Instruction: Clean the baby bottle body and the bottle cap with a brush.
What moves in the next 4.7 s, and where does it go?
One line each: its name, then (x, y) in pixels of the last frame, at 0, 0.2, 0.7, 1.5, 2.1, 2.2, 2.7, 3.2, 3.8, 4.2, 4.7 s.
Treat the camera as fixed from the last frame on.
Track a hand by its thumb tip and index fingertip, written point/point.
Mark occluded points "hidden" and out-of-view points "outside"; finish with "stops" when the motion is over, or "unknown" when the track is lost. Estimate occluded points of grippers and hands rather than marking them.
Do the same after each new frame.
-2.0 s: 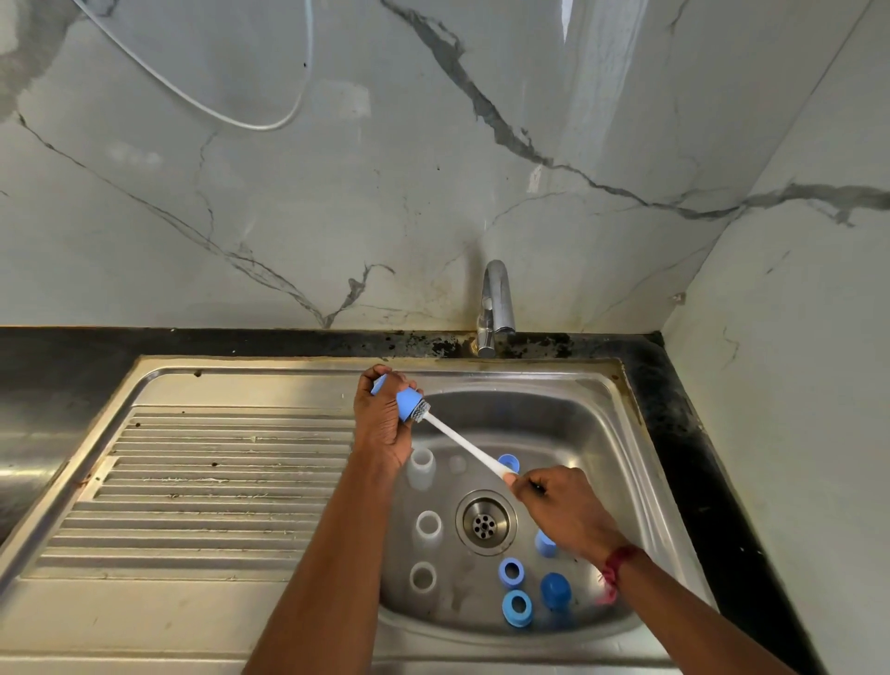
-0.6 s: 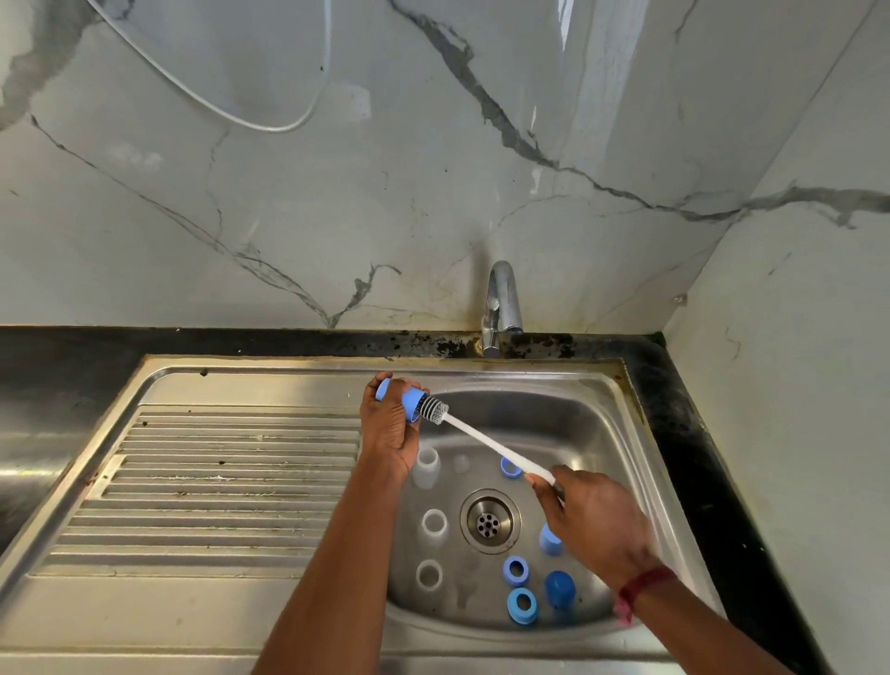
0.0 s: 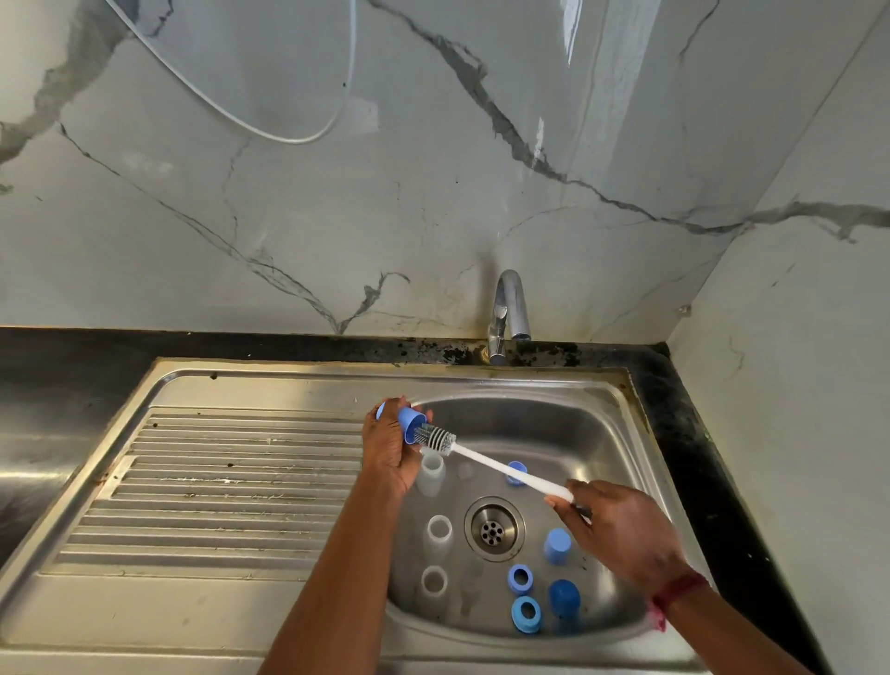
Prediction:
white bottle brush: (509, 472) (531, 453) (500, 472) (498, 461) (508, 447) (507, 440) (495, 459) (501, 455) (514, 455) (520, 476) (516, 469)
light blue bottle cap: (405, 422) (408, 424) (418, 417) (415, 418) (428, 402) (431, 398) (424, 399) (421, 404) (435, 408) (437, 421) (436, 406)
left hand: (406, 400)/(402, 402) (396, 410)/(404, 410) (404, 397)/(426, 402) (395, 387)/(427, 400) (405, 373)/(445, 394) (412, 373)/(449, 392) (394, 374)/(436, 394) (393, 376)/(434, 392) (412, 384)/(440, 401) (435, 415)/(440, 407) (432, 406)/(426, 390)
right hand: (557, 496)/(569, 496) (574, 491)/(607, 520) (544, 505)/(556, 525) (538, 498)/(548, 520) (535, 475)/(551, 508) (534, 473)/(548, 504) (532, 488)/(541, 509) (535, 490)/(544, 516) (541, 493)/(553, 524) (557, 517)/(571, 541) (545, 508)/(562, 546)

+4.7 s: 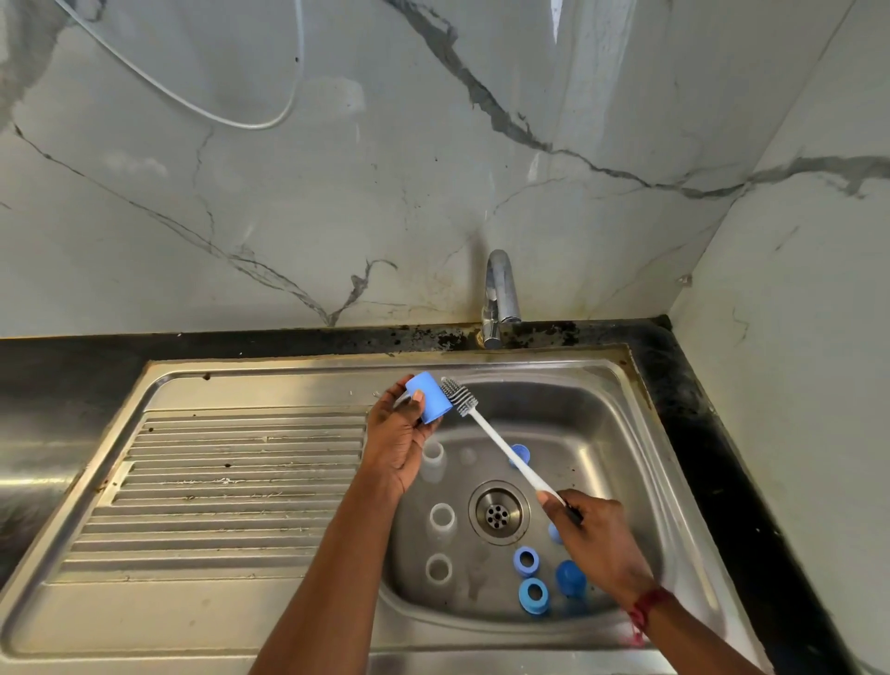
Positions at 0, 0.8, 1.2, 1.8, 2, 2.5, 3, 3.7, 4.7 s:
white bottle brush: (513, 457) (521, 441) (518, 451) (516, 451) (513, 446) (514, 452) (527, 446) (537, 414) (496, 454)
light blue bottle cap: (428, 397) (450, 396) (452, 404) (439, 397) (430, 401) (427, 411) (437, 411) (445, 409) (432, 384)
left hand: (423, 397)/(417, 381) (453, 412)/(445, 376) (457, 420)/(457, 381) (426, 394)/(433, 391) (425, 396)/(443, 385) (428, 388)/(445, 380) (437, 380)/(446, 366) (434, 393)/(437, 396) (421, 396)/(435, 397)
right hand: (543, 495)/(562, 532) (558, 487)/(574, 523) (558, 497)/(578, 535) (554, 495)/(574, 527) (556, 494)/(571, 520) (559, 499)/(567, 513) (576, 482)/(582, 497) (576, 453)/(602, 485) (544, 492)/(555, 507)

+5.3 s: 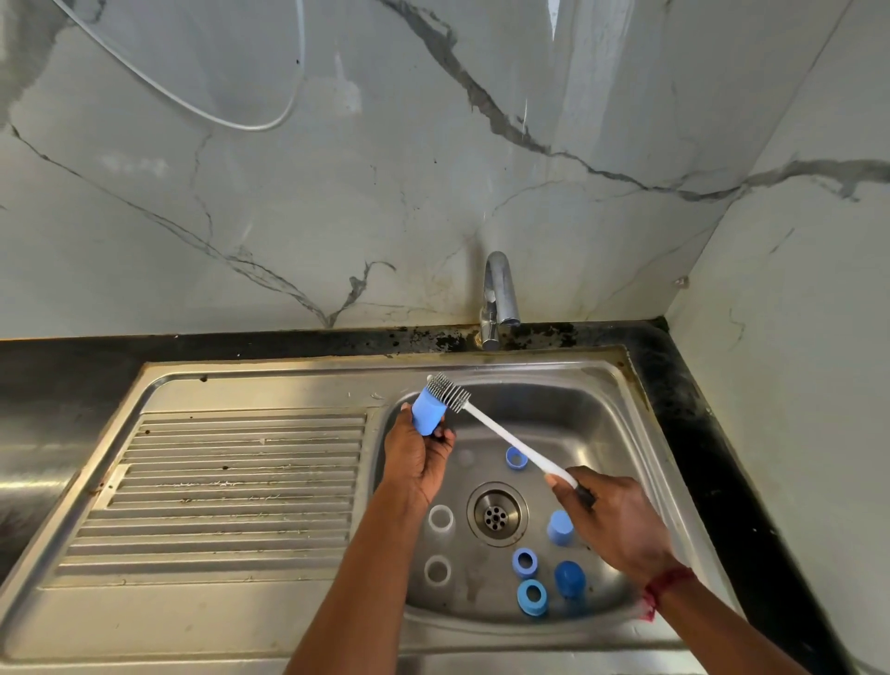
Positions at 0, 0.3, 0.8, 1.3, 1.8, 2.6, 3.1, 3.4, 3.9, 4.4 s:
white bottle brush: (513, 441) (508, 437) (515, 439) (515, 448) (567, 462) (597, 497) (593, 480) (590, 482) (576, 481) (577, 493)
light blue bottle cap: (428, 411) (428, 406) (435, 409) (442, 412) (457, 450) (525, 450) (548, 450) (550, 449) (545, 454) (545, 454)
left hand: (415, 407)/(431, 406) (411, 412)/(424, 412) (412, 414)/(428, 413) (422, 414)/(439, 413) (442, 447)/(446, 452) (540, 458)/(525, 446) (552, 462)/(546, 435) (553, 464)/(540, 428) (496, 470)/(487, 448) (447, 538)/(423, 494)
right hand: (556, 480)/(570, 503) (551, 480)/(559, 496) (553, 486)/(564, 504) (557, 495)/(565, 511) (593, 517)/(614, 568) (602, 551)/(599, 556) (594, 522)/(597, 523) (592, 523)/(592, 528) (580, 519)/(576, 523) (584, 540)/(578, 543)

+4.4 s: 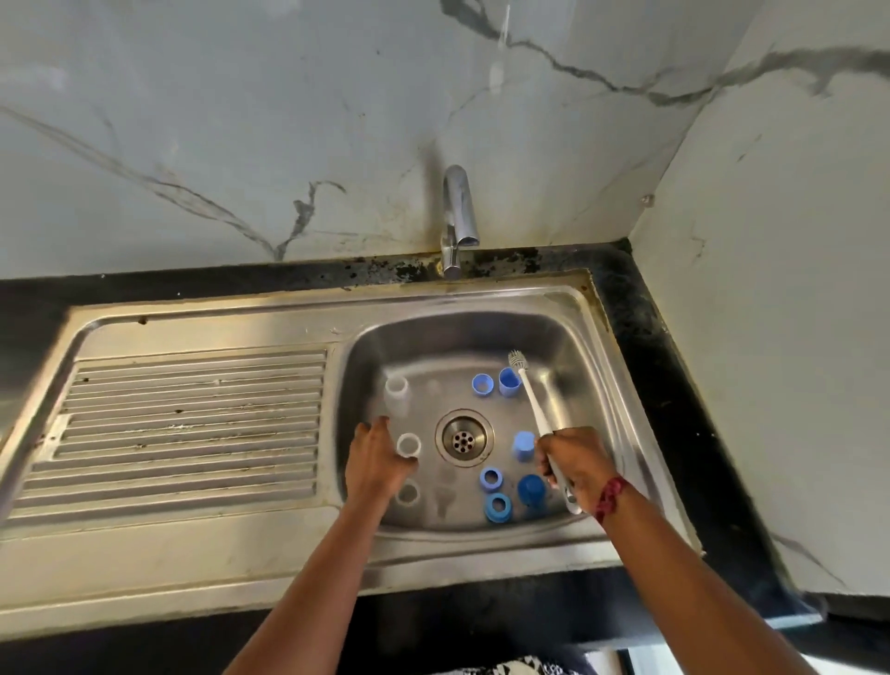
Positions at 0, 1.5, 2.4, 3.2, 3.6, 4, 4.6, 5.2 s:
white bottle brush: (538, 412) (498, 346) (486, 372) (441, 364) (443, 375) (439, 356) (429, 376) (425, 367)
clear baby bottle body: (409, 448) (387, 388) (354, 372) (356, 339) (370, 341) (353, 334) (352, 353) (350, 339)
left hand: (414, 463)/(389, 424) (383, 364)/(385, 382) (345, 351)/(330, 363) (350, 318)/(329, 327) (359, 323)/(356, 322) (342, 316)/(336, 316) (345, 335)/(337, 326) (343, 322)/(336, 316)
right hand: (543, 455)/(538, 458) (536, 362)/(538, 352) (537, 385)/(531, 366) (481, 384)/(482, 367) (476, 397)/(494, 398) (476, 376)/(493, 391) (469, 386)/(499, 393) (454, 386)/(478, 406)

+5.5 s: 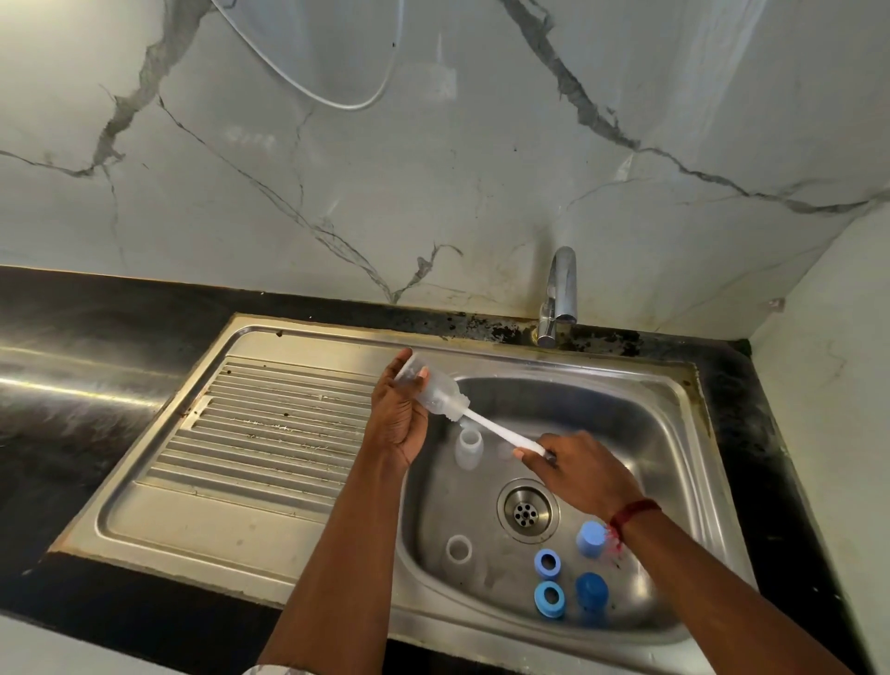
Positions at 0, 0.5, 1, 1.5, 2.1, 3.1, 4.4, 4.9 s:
white bottle brush: (495, 429) (501, 442) (491, 439) (491, 451) (483, 456) (496, 460) (499, 454) (506, 435)
clear baby bottle body: (432, 388) (427, 394) (416, 393) (416, 403) (406, 394) (387, 400) (391, 384) (418, 398)
left hand: (433, 374)/(419, 356) (424, 378)/(415, 371) (411, 388)/(403, 357) (420, 372)/(403, 368) (408, 379)/(385, 354) (385, 371)/(364, 366) (373, 347)/(368, 350) (390, 386)/(412, 401)
right hand: (520, 448)/(551, 471) (533, 467)/(571, 493) (528, 471)/(548, 505) (529, 481)/(563, 504) (510, 500)/(530, 532) (538, 487)/(575, 514) (531, 489)/(560, 520) (537, 479)/(556, 509)

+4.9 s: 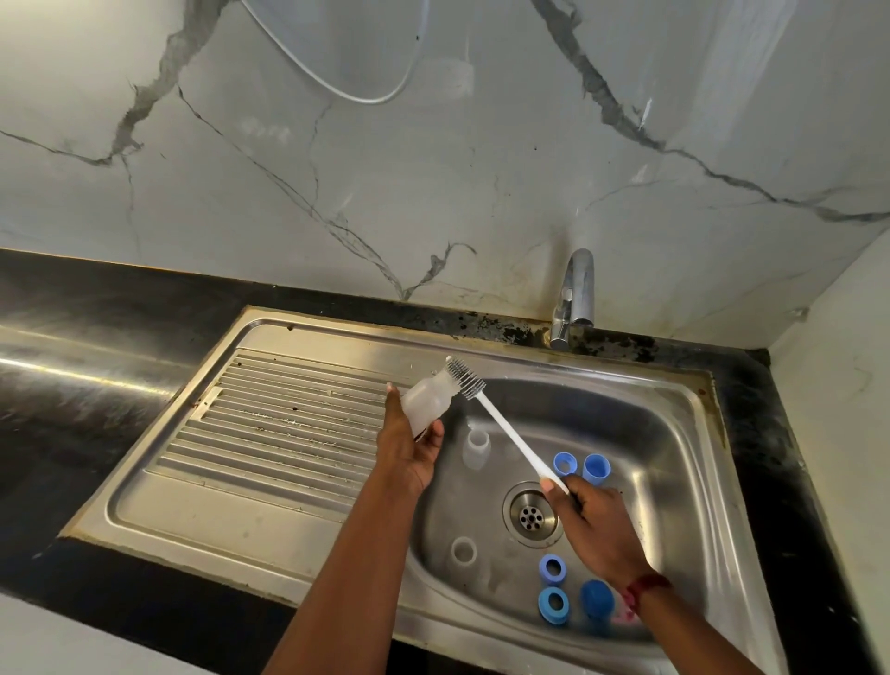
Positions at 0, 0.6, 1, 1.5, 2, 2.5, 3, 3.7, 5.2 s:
white bottle brush: (516, 438) (529, 442) (527, 449) (530, 464) (534, 467) (529, 459) (520, 456) (520, 463) (512, 444)
clear baby bottle body: (428, 398) (437, 403) (435, 412) (427, 432) (426, 442) (422, 426) (427, 419) (449, 404) (437, 423)
left hand: (400, 385)/(422, 401) (453, 416)/(436, 391) (445, 434)/(443, 399) (413, 459)/(436, 423) (409, 478)/(428, 433) (413, 465)/(418, 413) (432, 456)/(419, 410) (464, 424)/(439, 384) (434, 447)/(439, 409)
right hand: (547, 485)/(565, 516) (564, 477)/(579, 499) (568, 483)/(576, 492) (571, 498)/(611, 527) (575, 503)/(608, 537) (568, 492)/(601, 530) (556, 497)/(586, 538) (546, 500)/(564, 546) (545, 468)/(568, 501)

